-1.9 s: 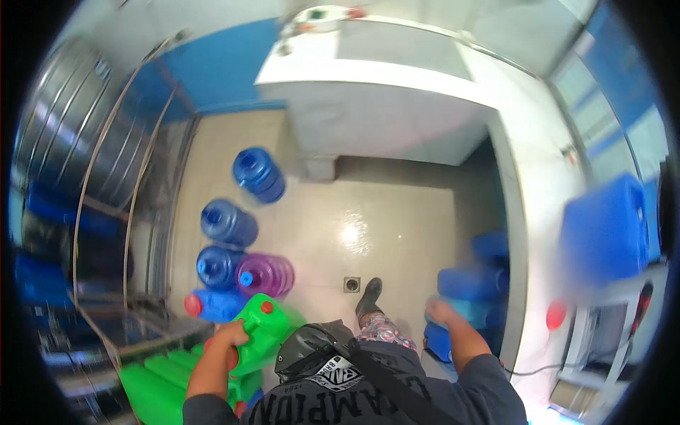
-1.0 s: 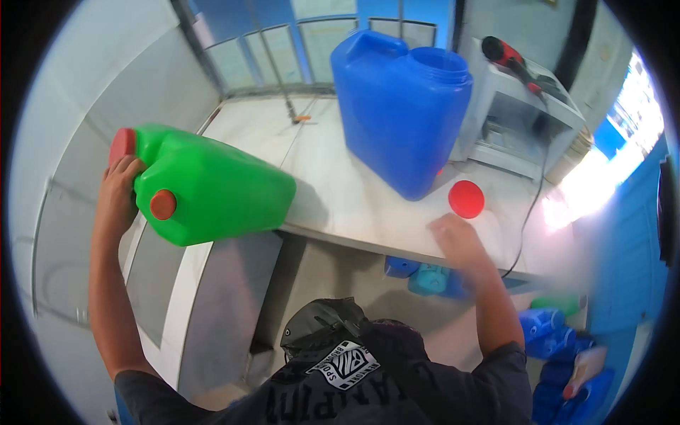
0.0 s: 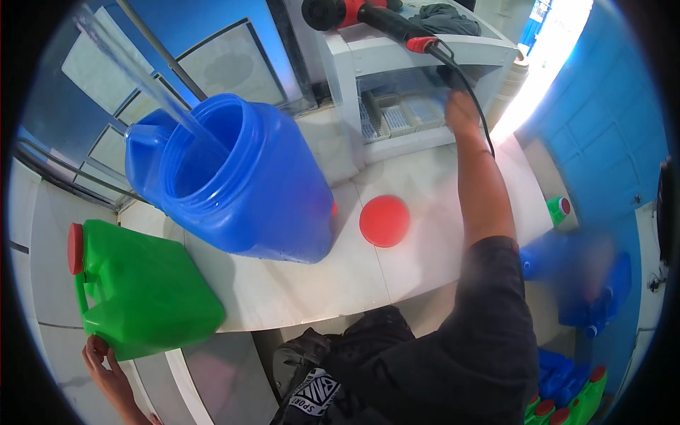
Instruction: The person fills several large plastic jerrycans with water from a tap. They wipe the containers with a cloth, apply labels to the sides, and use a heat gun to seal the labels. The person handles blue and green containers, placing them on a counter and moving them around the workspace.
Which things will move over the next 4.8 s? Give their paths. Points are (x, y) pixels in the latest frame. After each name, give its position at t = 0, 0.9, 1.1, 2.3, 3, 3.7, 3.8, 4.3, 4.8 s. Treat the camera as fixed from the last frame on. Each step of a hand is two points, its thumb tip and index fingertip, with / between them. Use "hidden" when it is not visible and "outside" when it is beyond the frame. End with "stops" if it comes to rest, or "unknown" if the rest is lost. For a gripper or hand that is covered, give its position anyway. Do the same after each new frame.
red and black heat gun: (361, 14) (361, 14) (361, 14) (361, 14) (361, 14) outside outside outside (160, 360)
printed white shrink seal: hidden hidden hidden (286, 310) (210, 297) (92, 324) stops
left hand: (106, 349)/(92, 337) (125, 336)/(85, 331) (117, 323)/(80, 321) (256, 308)/(245, 298) (207, 305)/(203, 290) (90, 330)/(92, 325) (90, 328)/(93, 323) (99, 325)/(83, 320) (102, 324)/(80, 312)
right hand: (450, 98)/(450, 98) (442, 84)/(442, 83) (447, 80)/(449, 77) (290, 316)/(294, 308) (274, 186)/(303, 153) outside outside outside/(481, 287) (208, 422)/(206, 355)

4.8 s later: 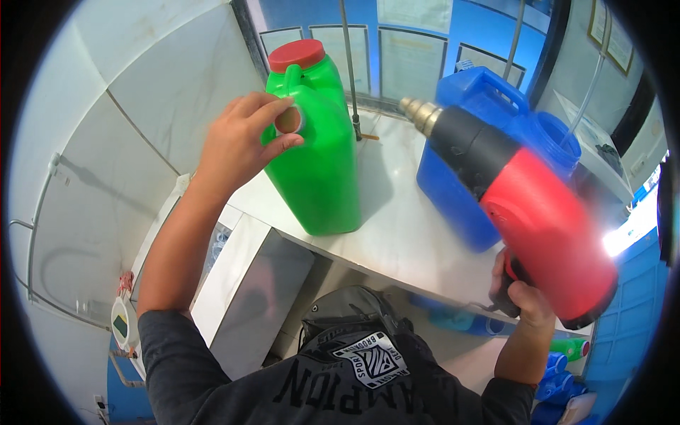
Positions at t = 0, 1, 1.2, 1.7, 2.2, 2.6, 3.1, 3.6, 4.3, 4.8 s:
green plastic jerrycan: (314, 151) (314, 151) (314, 151) (314, 151) (314, 151) (314, 151) (286, 130) (276, 120) (285, 108) (283, 102)
large red screw cap: (296, 54) (296, 54) (296, 54) (296, 54) (296, 54) (296, 54) (272, 81) (311, 92) (381, 145) (364, 146)
red and black heat gun: (526, 207) (446, 211) (439, 206) (654, 247) (615, 137) (592, 136) (601, 149) stops
printed white shrink seal: (288, 120) (290, 122) (290, 122) (290, 122) (290, 122) (290, 122) (249, 86) (213, 56) (331, 152) (313, 137)
left hand: (290, 137)/(291, 98) (276, 147)/(291, 87) (270, 150)/(276, 87) (299, 139)/(291, 101) (283, 132)/(267, 118) (287, 83)/(256, 80) (238, 82)/(246, 62) (251, 64)/(257, 60) (368, 162)/(374, 152) (353, 153)/(355, 141)
right hand: (512, 289)/(507, 237) (431, 279)/(430, 249) (428, 281)/(425, 250) (625, 308)/(620, 251) (610, 155)/(613, 155) (605, 147)/(611, 136) (586, 204)/(595, 183) (389, 192)/(400, 175) (364, 155)/(383, 146) (354, 167)/(382, 142)

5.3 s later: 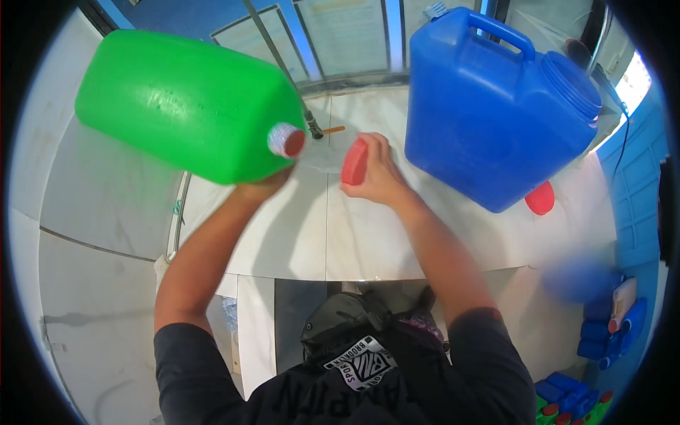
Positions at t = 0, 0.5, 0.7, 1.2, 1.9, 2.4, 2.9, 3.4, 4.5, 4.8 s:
green plastic jerrycan: (189, 106) (203, 101) (246, 127) (276, 154) (267, 152) stops
large red screw cap: (355, 163) (370, 139) (366, 122) (402, 177) (425, 226) stops
printed white shrink seal: (284, 139) (135, 43) hidden hidden hidden hidden hidden hidden hidden hidden
printed white shrink seal: hidden hidden hidden hidden hidden hidden hidden hidden (574, 187) (551, 230)
left hand: (297, 153)/(294, 134) (198, 63)/(198, 59) (197, 51)/(210, 58) (218, 49)/(234, 62) (256, 226)/(257, 239) (307, 212)/(331, 218) (314, 208)/(330, 218) (326, 328)/(337, 334) (530, 252)/(523, 229) (545, 231)/(540, 222)
right hand: (346, 183)/(364, 131) (381, 124)/(380, 126) (359, 121)/(368, 119) (410, 199)/(407, 171) (551, 212)/(554, 200) (569, 147)/(568, 138) (540, 112)/(540, 107) (523, 90)/(521, 81) (583, 183)/(582, 178) (566, 232)/(568, 215)

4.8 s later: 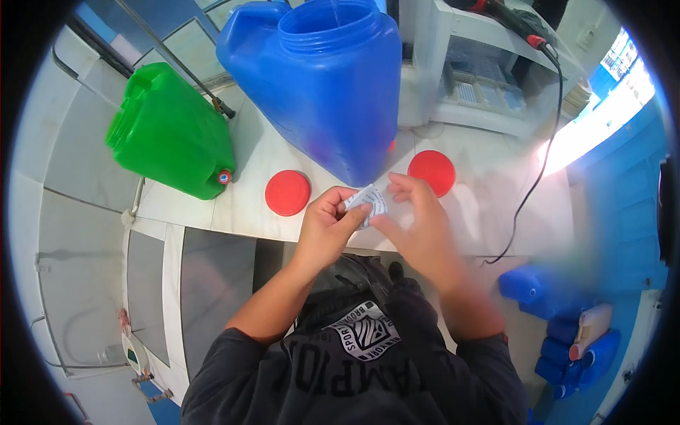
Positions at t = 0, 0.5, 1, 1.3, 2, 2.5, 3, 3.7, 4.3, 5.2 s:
red and black heat gun: (499, 13) (499, 13) (497, 3) outside (553, 110) (270, 185) (258, 169) (269, 171) (575, 30) (510, 13)
printed white shrink seal: (367, 205) (360, 198) (236, 194) (227, 186) (227, 175) (230, 176) (233, 176) (230, 176) stops
left hand: (364, 207)/(367, 196) (345, 200)/(348, 197) (232, 200)/(229, 200) (227, 192)/(225, 198) (241, 178)/(225, 180) (241, 178)/(224, 178) (243, 179)/(228, 177) (236, 180)/(227, 181) (329, 223)/(327, 201) (377, 143)/(383, 139)
right hand: (381, 210)/(392, 190) (373, 208)/(374, 206) (494, 10)/(520, 10) (489, 9)/(516, 11) (480, 270)/(503, 179) (267, 216)/(273, 206) (255, 199)/(261, 194) (271, 204)/(276, 194) (559, 49)/(556, 53) (490, 159)/(484, 139)

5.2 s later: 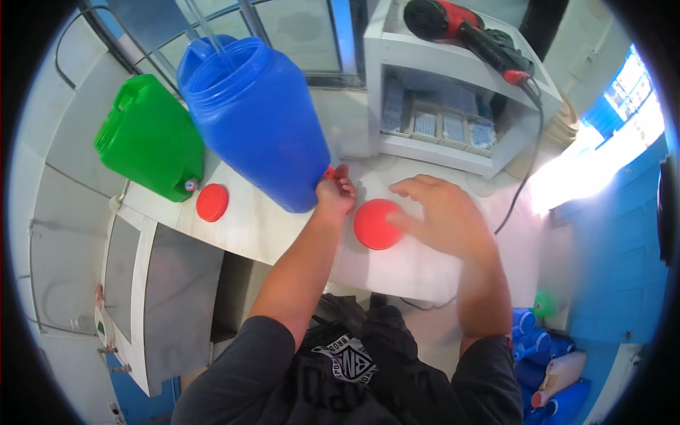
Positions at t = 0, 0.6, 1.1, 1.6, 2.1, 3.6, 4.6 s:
red and black heat gun: (462, 32) (462, 32) (462, 32) (462, 32) (462, 32) (449, 25) (471, 156)
printed white shrink seal: hidden hidden (412, 120) (328, 228) (333, 231) (319, 186) (319, 180)
left hand: (326, 170)/(333, 167) (326, 177)/(336, 179) (335, 222)/(339, 213) (332, 224)/(339, 220) (324, 223)/(325, 222) (320, 187)/(314, 194) (331, 187)/(309, 179)
right hand: (400, 206)/(403, 182) (428, 128)/(432, 119) (420, 121)/(420, 118) (345, 228)/(351, 220) (346, 231)/(346, 233) (450, 43)/(477, 45) (474, 212)/(462, 187)

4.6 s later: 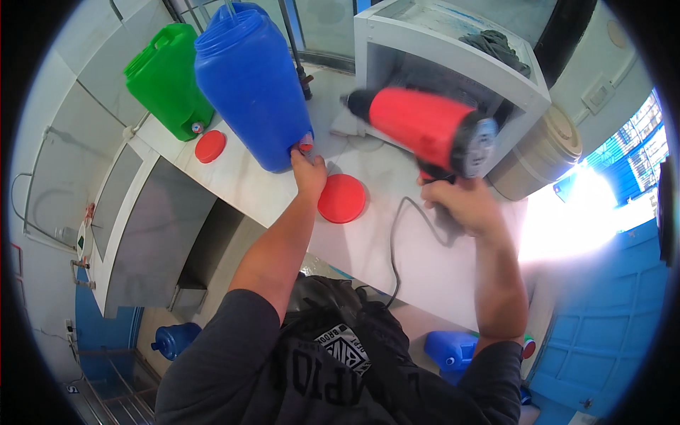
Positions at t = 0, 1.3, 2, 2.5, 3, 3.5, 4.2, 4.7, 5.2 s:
red and black heat gun: (430, 130) (378, 145) (460, 41) (406, 5) (85, 147) hidden hidden hidden hidden
left hand: (316, 156)/(299, 144) (316, 158)/(303, 152) (231, 219)/(233, 214) (228, 340)/(230, 341) (226, 367)/(222, 366) outside (362, 381)/(369, 385) outside outside
right hand: (427, 189)/(423, 165) (382, 183)/(379, 176) (495, 130)/(479, 84) (441, 25)/(450, 10) (151, 263)/(147, 249) (230, 254)/(232, 247) (225, 371)/(224, 369) (252, 366)/(249, 359) (246, 384)/(244, 380)

